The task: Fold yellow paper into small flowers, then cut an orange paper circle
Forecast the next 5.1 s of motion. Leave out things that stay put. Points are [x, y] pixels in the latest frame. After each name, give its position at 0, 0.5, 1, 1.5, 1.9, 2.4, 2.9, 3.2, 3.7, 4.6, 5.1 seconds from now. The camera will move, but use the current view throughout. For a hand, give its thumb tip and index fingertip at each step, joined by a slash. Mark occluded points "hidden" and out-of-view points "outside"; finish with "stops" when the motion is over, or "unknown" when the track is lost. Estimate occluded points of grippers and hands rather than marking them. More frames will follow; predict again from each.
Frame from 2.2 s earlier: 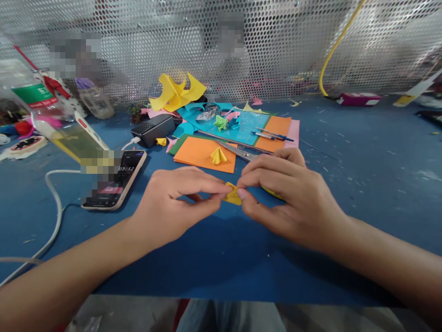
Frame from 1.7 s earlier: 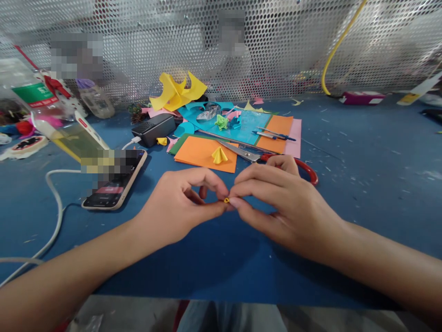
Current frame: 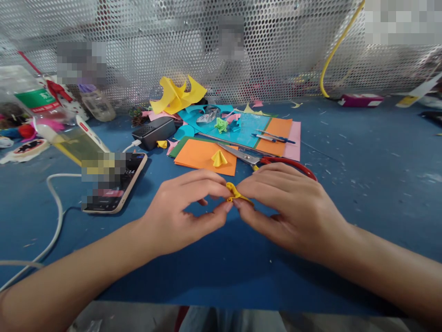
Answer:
small folded yellow paper: [234, 193] [231, 193] [229, 192] [231, 191] [228, 196] [226, 187] [227, 179] [230, 188] [228, 191] [231, 197] [233, 190]
left hand: [226, 203]/[231, 201] [220, 205]/[225, 193] [226, 200]/[220, 195] [219, 194]/[230, 193] [228, 202]/[225, 201] [223, 191]/[219, 189] [226, 189]/[214, 163] [219, 195]/[220, 176] [218, 197]/[221, 184] [225, 204]/[227, 209] [229, 202]/[228, 194]
right hand: [238, 199]/[235, 204] [233, 197]/[237, 208] [236, 195]/[235, 203] [237, 196]/[234, 199] [236, 201]/[230, 205] [233, 205]/[224, 188] [236, 191]/[235, 170] [230, 202]/[226, 184] [231, 199]/[225, 191] [234, 197]/[238, 207] [238, 190]/[238, 197]

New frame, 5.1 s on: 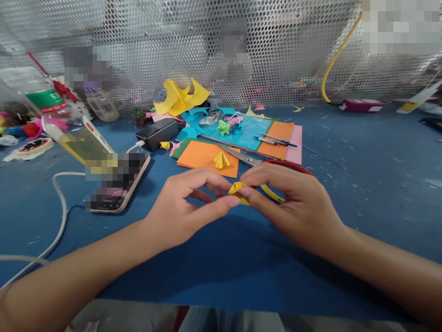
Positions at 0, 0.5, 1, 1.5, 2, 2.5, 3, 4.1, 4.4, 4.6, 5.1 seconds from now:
small folded yellow paper: [238, 191] [233, 196] [237, 211] [235, 212] [236, 208] [238, 194] [232, 203] [235, 210] [234, 218] [234, 212] [232, 201]
left hand: [233, 202]/[232, 195] [229, 197]/[231, 198] [234, 211]/[233, 209] [237, 211]/[232, 206] [238, 220]/[223, 206] [228, 200]/[234, 197] [231, 208]/[225, 208] [236, 196]/[230, 200] [234, 214]/[230, 218] [233, 209]/[229, 212] [228, 196]/[231, 200]
right hand: [242, 191]/[243, 198] [242, 198]/[237, 200] [245, 205]/[238, 216] [241, 207]/[236, 212] [238, 207]/[237, 216] [243, 193]/[245, 203] [244, 207]/[233, 214] [238, 190]/[240, 197] [230, 202]/[229, 208] [230, 201]/[228, 207] [232, 196]/[229, 198]

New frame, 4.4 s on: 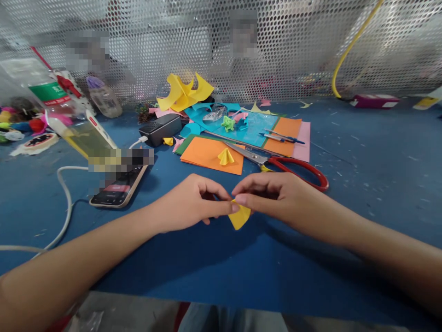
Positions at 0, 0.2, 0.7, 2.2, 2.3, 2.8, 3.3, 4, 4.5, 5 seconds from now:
small folded yellow paper: [239, 215] [239, 209] [237, 197] [240, 189] [239, 186] [244, 188] [251, 190] [248, 195] [243, 190] [240, 190]
left hand: [239, 211]/[235, 215] [238, 206]/[234, 208] [233, 192]/[237, 196] [229, 193]/[230, 198] [229, 192]/[230, 199] [230, 194]/[232, 204] [236, 199]/[240, 209] [239, 203]/[242, 206] [234, 198]/[237, 200] [235, 192]/[236, 190]
right hand: [236, 198]/[234, 205] [235, 198]/[233, 203] [238, 192]/[234, 194] [242, 203]/[250, 195] [243, 199]/[248, 186] [239, 204]/[246, 195] [241, 198]/[254, 196] [245, 195]/[279, 183] [241, 201]/[256, 191] [242, 197]/[252, 191]

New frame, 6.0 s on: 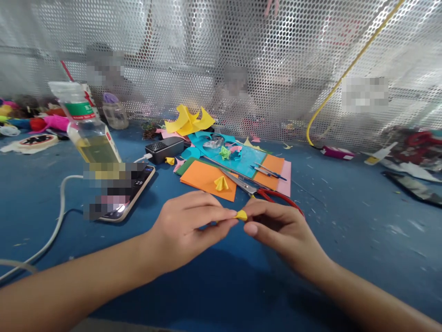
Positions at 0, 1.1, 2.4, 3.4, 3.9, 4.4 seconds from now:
small folded yellow paper: [242, 216] [246, 219] [235, 238] [225, 242] [227, 242] [230, 240]
left hand: [235, 221]/[236, 216] [235, 227]/[243, 221] [238, 224]/[245, 227] [226, 228]/[223, 235] [225, 233]/[226, 238] [226, 237]/[214, 243]
right hand: [240, 227]/[240, 225] [239, 229]/[239, 228] [244, 219]/[248, 228] [232, 230]/[228, 235] [236, 233]/[230, 236] unknown

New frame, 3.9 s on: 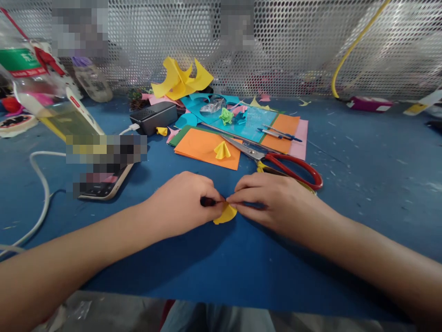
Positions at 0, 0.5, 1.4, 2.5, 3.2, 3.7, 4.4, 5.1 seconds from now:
small folded yellow paper: [225, 214] [229, 211] [228, 195] [236, 185] [237, 192] [238, 196] [239, 196] [242, 194]
left hand: [222, 204]/[224, 210] [223, 208]/[211, 216] [226, 186]/[225, 189] [229, 183]/[229, 185] [231, 188]/[236, 185] [237, 196]/[236, 194] [236, 187]/[225, 184] [233, 194]/[243, 190]

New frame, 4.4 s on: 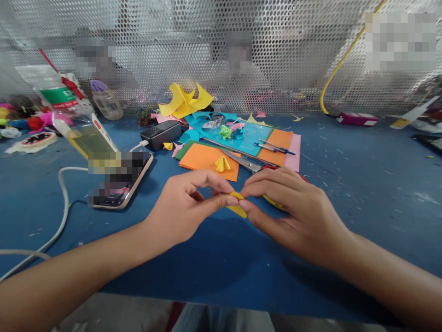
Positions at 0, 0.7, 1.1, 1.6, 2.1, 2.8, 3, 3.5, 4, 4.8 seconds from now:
small folded yellow paper: [238, 205] [240, 203] [235, 204] [232, 206] [230, 205] [236, 190] [236, 190] [233, 197] [235, 193] [250, 173]
pleated yellow paper flower: [222, 164] [222, 164] [222, 164] [222, 164] [222, 164] [222, 164] [222, 164] [222, 164] [222, 164] [218, 127]
left hand: [235, 197]/[226, 194] [233, 203]/[241, 199] [238, 204]/[239, 202] [237, 213]/[226, 209] [237, 218]/[230, 209] [232, 195]/[228, 184] [232, 192]/[227, 180] [232, 190]/[230, 179] [235, 199]/[229, 184] [229, 164]/[229, 151]
right hand: [243, 202]/[241, 203] [246, 196]/[246, 207] [243, 200]/[242, 207] [238, 202]/[240, 210] [235, 204]/[239, 214] [238, 210]/[235, 178] [240, 207]/[235, 180] [243, 204]/[239, 203] [238, 201]/[236, 194] [239, 176]/[239, 176]

